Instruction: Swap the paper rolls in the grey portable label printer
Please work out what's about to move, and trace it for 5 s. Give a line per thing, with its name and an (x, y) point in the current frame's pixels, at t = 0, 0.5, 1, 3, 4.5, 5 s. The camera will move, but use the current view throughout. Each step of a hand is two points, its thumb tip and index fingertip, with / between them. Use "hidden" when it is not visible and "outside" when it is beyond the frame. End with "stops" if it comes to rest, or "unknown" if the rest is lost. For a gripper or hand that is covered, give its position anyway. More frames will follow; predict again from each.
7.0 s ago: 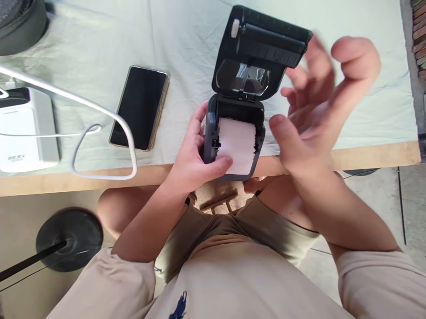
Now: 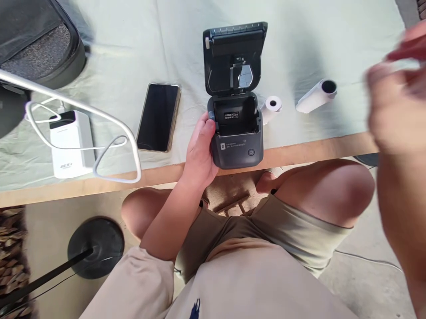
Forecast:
grey portable label printer: (236, 115) (236, 112) (238, 113) (243, 132) (238, 128) hidden
white paper roll with wide black core: (316, 97) (322, 89) (243, 85) (238, 149) hidden (246, 129)
left hand: (211, 116)/(223, 112) (212, 111)/(222, 112) (214, 113)/(219, 110) (247, 148)/(222, 110) unknown

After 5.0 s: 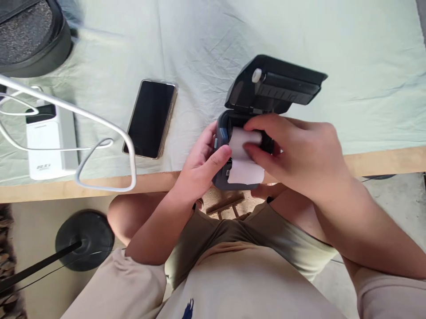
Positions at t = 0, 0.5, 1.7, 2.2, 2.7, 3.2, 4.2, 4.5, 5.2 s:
white paper roll with small core: hidden hidden (284, 101) (314, 96) (291, 102) (299, 107) (241, 135) (239, 136) (240, 139)
white paper roll with wide black core: (246, 145) hidden (328, 86) stops

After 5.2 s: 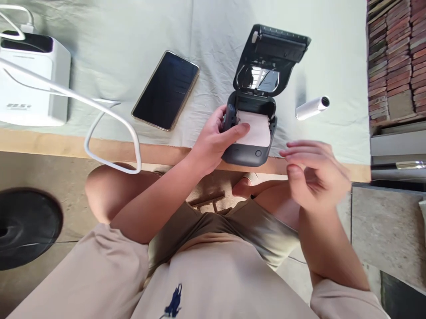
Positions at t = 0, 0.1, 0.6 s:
right hand: (286, 164)/(281, 164) (303, 185)/(299, 185) (335, 264)/(330, 260)

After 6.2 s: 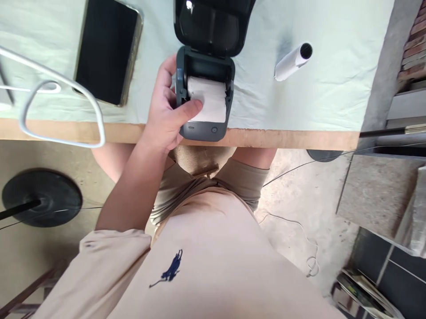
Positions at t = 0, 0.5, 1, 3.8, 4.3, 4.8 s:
grey portable label printer: (206, 73) (208, 80) (205, 80) (202, 93) (212, 93) (205, 88)
white paper roll with small core: (207, 96) (209, 97) (208, 97) (209, 100) (216, 111) (315, 37)
left hand: (201, 107)/(186, 59) (200, 98)/(191, 58) (203, 96)/(190, 48) (186, 82)/(193, 73) (193, 102)/(203, 73) (183, 80)/(195, 74)

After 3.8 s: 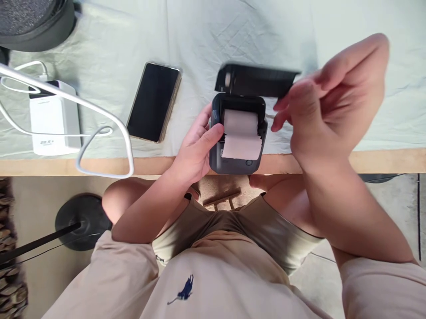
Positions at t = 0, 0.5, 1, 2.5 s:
white paper roll with small core: (241, 127) (246, 137) (369, 51) (283, 103)
white paper roll with wide black core: (326, 84) (326, 84) hidden (359, 69)
left hand: (222, 114)/(226, 106) (231, 132)/(235, 104) (221, 113)/(229, 106) (223, 116)/(227, 105)
right hand: (293, 75)/(324, 102) (252, 140)/(244, 123) (336, 80)/(320, 40) (314, 105)/outside

